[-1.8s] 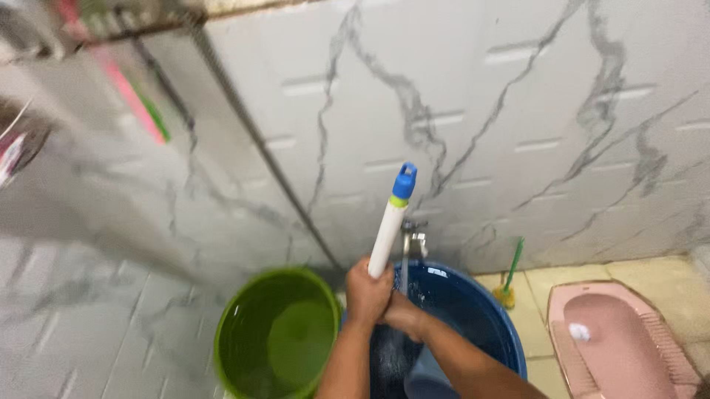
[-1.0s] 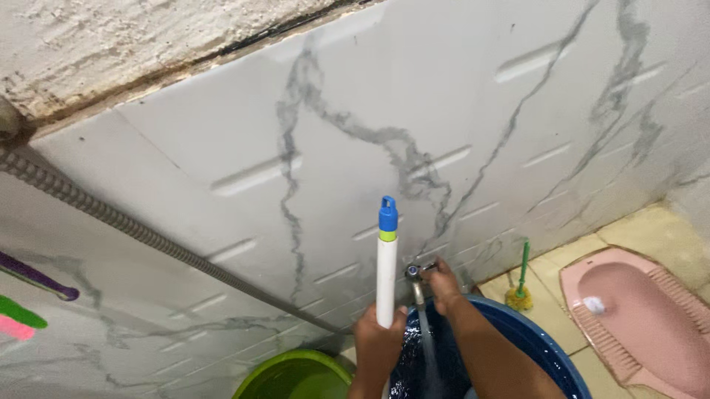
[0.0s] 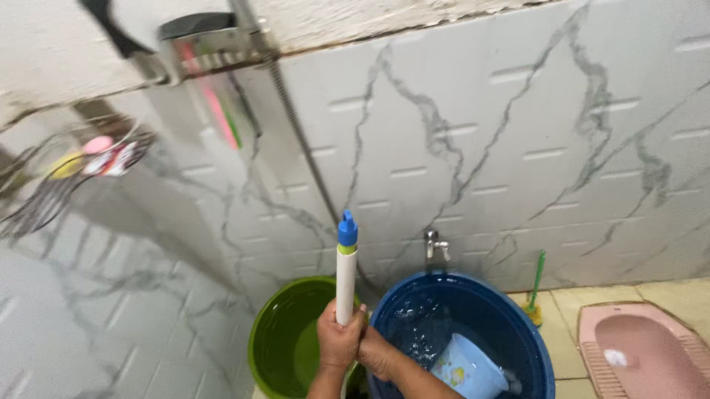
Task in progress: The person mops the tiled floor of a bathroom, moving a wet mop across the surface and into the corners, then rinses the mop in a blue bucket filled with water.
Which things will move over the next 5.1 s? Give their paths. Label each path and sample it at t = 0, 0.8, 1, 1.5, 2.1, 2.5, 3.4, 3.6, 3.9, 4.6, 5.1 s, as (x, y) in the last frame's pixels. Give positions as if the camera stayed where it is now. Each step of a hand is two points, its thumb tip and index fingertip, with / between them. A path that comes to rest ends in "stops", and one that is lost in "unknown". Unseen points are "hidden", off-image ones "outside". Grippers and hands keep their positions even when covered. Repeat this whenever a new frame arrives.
string mop with white handle: (344, 310) outside outside outside outside outside outside outside outside outside outside
left hand: (363, 310)/(356, 312) outside outside outside outside outside outside outside outside outside outside
right hand: (332, 341)/(330, 326) outside outside outside outside outside outside outside outside outside outside

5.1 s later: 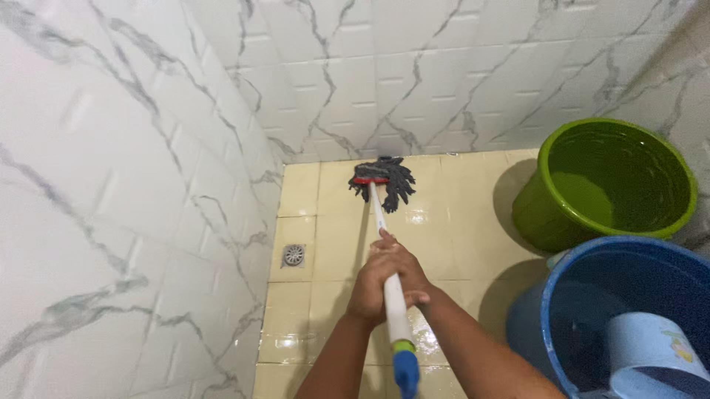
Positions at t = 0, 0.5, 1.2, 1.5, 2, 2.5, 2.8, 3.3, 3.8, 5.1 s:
string mop with white handle: (383, 228) (357, 379) (345, 365) (341, 270) (323, 198) (293, 154) (301, 100) (297, 122) (289, 186) (426, 312)
left hand: (419, 292)/(399, 273) outside outside (366, 335)/(362, 348) (337, 228)/(325, 232) (306, 137)/(301, 139) (314, 84)/(308, 91) (317, 101)/(311, 111) (305, 160)/(301, 169) (403, 281)/(424, 281)
right hand: (378, 266)/(379, 246) (361, 376)/(353, 387) (337, 393)/(340, 381) (342, 290)/(334, 290) (323, 238)/(317, 231) (285, 173)/(290, 170) (296, 118)/(295, 113) (301, 132)/(293, 130) (302, 195)/(287, 193) (414, 330)/(415, 340)

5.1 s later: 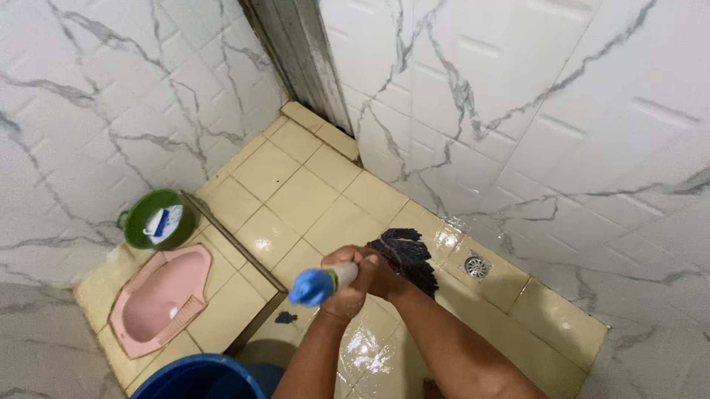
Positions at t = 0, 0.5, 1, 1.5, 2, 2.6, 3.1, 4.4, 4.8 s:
string mop with white handle: (346, 274) (361, 331) (372, 302) (385, 258) (379, 245) (366, 291) (380, 285) (364, 284) (364, 238)
left hand: (372, 259)/(362, 273) (346, 387)/outside (358, 362)/(352, 377) (365, 298)/(357, 315) (374, 287)/(366, 290) (336, 359)/(335, 350) (362, 340)/(356, 342) (349, 334)/(341, 341) (355, 286)/(351, 293)
right hand: (344, 269)/(340, 267) (341, 365)/(350, 360) (356, 332)/(360, 337) (359, 295)/(364, 293) (372, 271)/(375, 273) (346, 312)/(351, 320) (368, 298)/(366, 306) (340, 305)/(347, 310) (348, 259)/(352, 271)

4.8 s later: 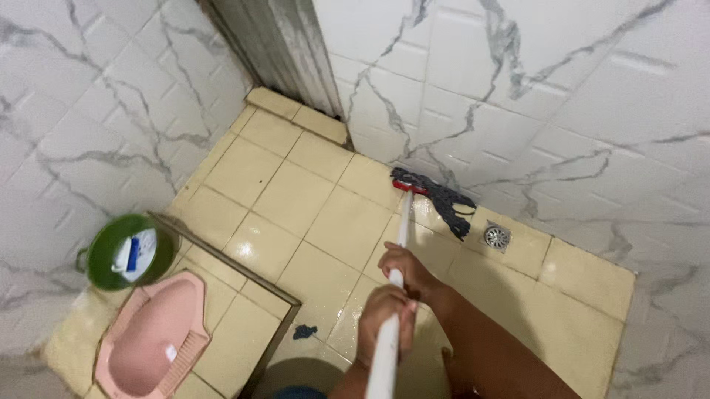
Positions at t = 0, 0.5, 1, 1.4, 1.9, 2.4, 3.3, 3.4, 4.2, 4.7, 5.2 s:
string mop with white handle: (403, 241) (409, 244) (400, 306) (371, 203) (370, 235) (382, 309) (352, 216) (363, 226) (364, 227) (337, 177) (314, 148)
left hand: (418, 304)/(415, 313) (432, 313)/(422, 320) outside (391, 271)/(393, 271) (393, 289)/(386, 305) (426, 347)/(426, 360) (401, 253)/(395, 264) (415, 265)/(406, 274) (415, 249)/(404, 263) (370, 188)/(364, 204) (313, 109)/(312, 117)
right hand: (382, 265)/(389, 278) (397, 278)/(399, 279) (387, 348)/(395, 354) (363, 226)/(365, 228) (362, 264)/(367, 255) (410, 343)/(402, 315) (363, 251)/(365, 247) (376, 264)/(372, 256) (410, 240)/(366, 240) (348, 215)/(348, 210) (316, 150)/(309, 170)

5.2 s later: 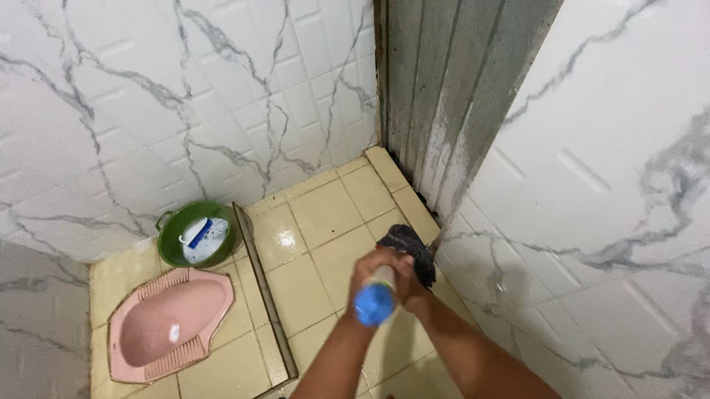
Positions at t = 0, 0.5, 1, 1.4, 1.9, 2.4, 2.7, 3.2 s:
string mop with white handle: (385, 275) (388, 231) (369, 218) (350, 243) (277, 317) (224, 223) (228, 221) (143, 60)
left hand: (408, 259)/(401, 268) (414, 265)/(410, 283) (414, 248)/(410, 256) (373, 279)/(369, 290) (283, 289)/(282, 304) (229, 225)/(232, 239) (224, 186)/(223, 200) (187, 116)/(144, 87)
right hand: (386, 262)/(368, 269) (374, 271)/(375, 265) (374, 267)/(373, 252) (346, 279)/(344, 278) (277, 288)/(273, 302) (227, 249)/(227, 245) (227, 219)/(224, 220) (153, 94)/(145, 81)

